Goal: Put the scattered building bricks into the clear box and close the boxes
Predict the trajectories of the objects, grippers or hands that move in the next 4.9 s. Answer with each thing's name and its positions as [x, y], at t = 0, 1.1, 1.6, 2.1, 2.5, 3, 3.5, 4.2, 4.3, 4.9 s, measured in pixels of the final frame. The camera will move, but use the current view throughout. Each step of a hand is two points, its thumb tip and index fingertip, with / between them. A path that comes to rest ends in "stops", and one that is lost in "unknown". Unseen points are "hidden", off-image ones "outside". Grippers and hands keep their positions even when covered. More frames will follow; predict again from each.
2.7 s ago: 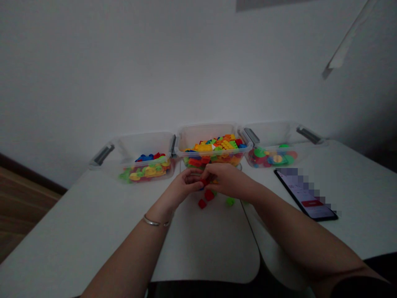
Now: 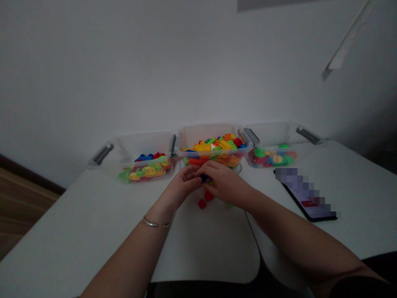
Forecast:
blue building brick: [203, 178] [232, 146] hidden hidden hidden hidden hidden hidden hidden hidden
small red building brick: [202, 204] [202, 204] [202, 204] [202, 194] [204, 182] [207, 183] [234, 147] hidden hidden hidden
left hand: [204, 180]/[200, 170] [202, 184]/[200, 180] [205, 214]/[204, 194] [206, 198]/[203, 193] [208, 186]/[200, 176] [210, 187]/[203, 175] [205, 185]/[201, 177] [205, 189]/[205, 182] [205, 193]/[208, 185] [206, 200]/[209, 193]
right hand: [204, 183]/[196, 180] [234, 146]/[234, 150] [231, 151]/[235, 155] [223, 157]/[221, 150] [209, 182]/[197, 179] [207, 186]/[200, 186] [235, 145]/[229, 143] [227, 152]/[227, 155] [227, 152]/[228, 156] [225, 153]/[222, 151]

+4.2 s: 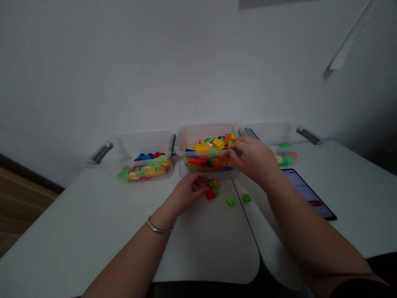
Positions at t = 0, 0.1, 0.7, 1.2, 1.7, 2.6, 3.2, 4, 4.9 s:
red building brick: [210, 195] [210, 195] [207, 194] [204, 175] [207, 177] [236, 145] hidden hidden hidden
orange building brick: [208, 188] [208, 188] [208, 188] [208, 188] [208, 188] [208, 188] [206, 191] [203, 178] [212, 168]
left hand: [207, 188]/[207, 180] [207, 192]/[209, 184] [208, 199]/[211, 192] [206, 175]/[201, 175] [208, 177]/[203, 176] [206, 192]/[208, 184] [204, 194]/[210, 188] [208, 184]/[201, 179] [208, 181]/[204, 179]
right hand: [230, 150]/[229, 153] [230, 150]/[230, 154] [228, 151]/[225, 148] [209, 177]/[199, 175] [207, 183]/[197, 173] [236, 145]/[231, 146] [225, 153]/[222, 146] [210, 172]/[202, 168] [212, 171]/[206, 170]

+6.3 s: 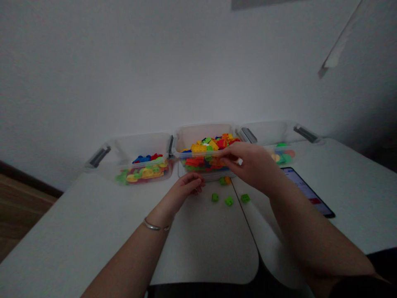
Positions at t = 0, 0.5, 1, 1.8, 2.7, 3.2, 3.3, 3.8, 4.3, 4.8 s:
yellow-orange building brick: [227, 180] hidden hidden [214, 180] [232, 144] hidden hidden hidden hidden hidden
green building brick: [223, 181] [218, 187] [213, 192] [207, 181] [198, 175] [198, 175] [198, 175] [198, 175] [202, 173] [206, 177]
left hand: [205, 182]/[201, 182] [205, 176]/[201, 178] [206, 175]/[202, 178] [212, 186]/[206, 180] [203, 178]/[196, 174] [203, 177]/[196, 174] [203, 177]/[197, 174] [203, 176]/[196, 174] [204, 174]/[203, 173] [210, 179]/[205, 178]
right hand: [223, 158]/[219, 160] [229, 177]/[225, 179] [216, 186]/[212, 192] [212, 184]/[210, 182] [228, 148]/[228, 141] [231, 145]/[228, 142] [227, 147]/[224, 142] [222, 153]/[223, 137] [206, 174]/[199, 168] [202, 182]/[200, 183]

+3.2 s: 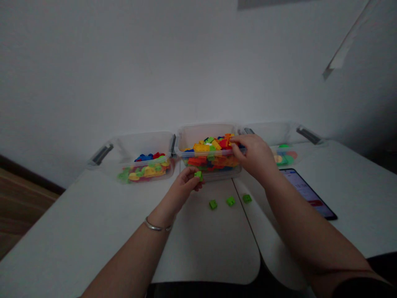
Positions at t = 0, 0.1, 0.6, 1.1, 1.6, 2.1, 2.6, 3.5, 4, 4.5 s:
green building brick: [198, 175] [198, 175] [198, 174] [203, 173] [206, 177] [234, 143] [231, 147] hidden hidden hidden
green building brick: [213, 204] [213, 204] [213, 204] [213, 204] [213, 204] [213, 204] [213, 204] [213, 204] [211, 186] [208, 175]
left hand: [203, 177]/[196, 174] [204, 177]/[197, 174] [203, 176]/[197, 174] [205, 174]/[204, 173] [210, 179]/[206, 178] [211, 184]/[205, 182] [212, 189]/[207, 186] [213, 213]/[218, 205] [213, 192]/[211, 186] [210, 176]/[204, 175]
right hand: [233, 145]/[229, 142] [228, 147]/[226, 142] [223, 153]/[224, 137] [207, 174]/[200, 168] [202, 182]/[201, 183] [234, 146]/[229, 144] [234, 144]/[231, 148] [234, 145]/[230, 149] [211, 172]/[208, 172] [208, 177]/[204, 175]

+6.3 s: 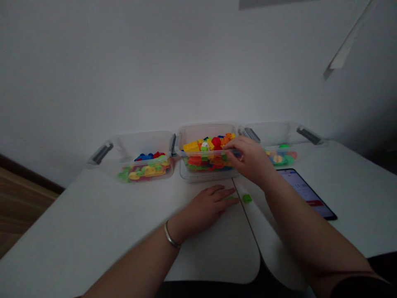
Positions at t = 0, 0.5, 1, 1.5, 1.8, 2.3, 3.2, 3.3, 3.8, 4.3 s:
green building brick: [231, 198] [220, 185] [209, 174] [216, 160] [233, 137] [226, 155] hidden hidden hidden hidden
green building brick: [247, 198] [247, 198] [247, 198] [247, 198] [247, 198] [247, 198] [247, 198] [247, 198] [239, 198] [213, 176]
left hand: [223, 207]/[241, 204] [228, 203]/[235, 202] [209, 175]/[204, 168] [204, 170]/[204, 169] [194, 173]/[199, 171] [196, 174]/[199, 171] [233, 213]/[252, 208] [240, 216]/[260, 209] [246, 207]/[255, 207] [217, 179]/[212, 173]
right hand: [227, 151]/[223, 153] [215, 167]/[211, 169] [210, 177]/[202, 177] [221, 161]/[212, 159] [240, 139]/[233, 138] [228, 149]/[224, 153] [238, 146]/[235, 149] [239, 146]/[235, 149] [229, 170]/[226, 174] [215, 180]/[211, 178]

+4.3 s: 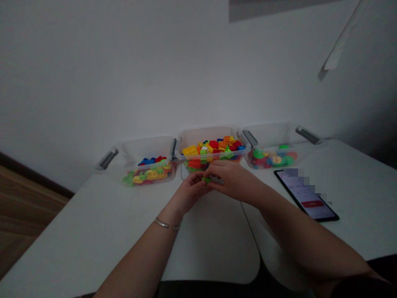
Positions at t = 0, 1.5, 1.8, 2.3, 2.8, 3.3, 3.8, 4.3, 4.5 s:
clear box of building bricks: [212, 152] [212, 152] [212, 152] [210, 152] [210, 152] [211, 152] [211, 152] [213, 171] [215, 185]
left hand: [209, 182]/[206, 176] [200, 181]/[204, 170] [196, 170]/[197, 156] [200, 161]/[198, 152] [193, 166]/[196, 154] [189, 168]/[190, 152] [173, 164]/[169, 147] [163, 172]/[176, 163] [174, 198]/[185, 191]
right hand: [208, 182]/[205, 181] [223, 152]/[222, 144] [227, 156]/[228, 154] [220, 164]/[220, 152] [222, 161]/[218, 152] [227, 158]/[224, 155] [227, 156]/[225, 156] [239, 183]/[237, 188] [247, 209]/[242, 215]

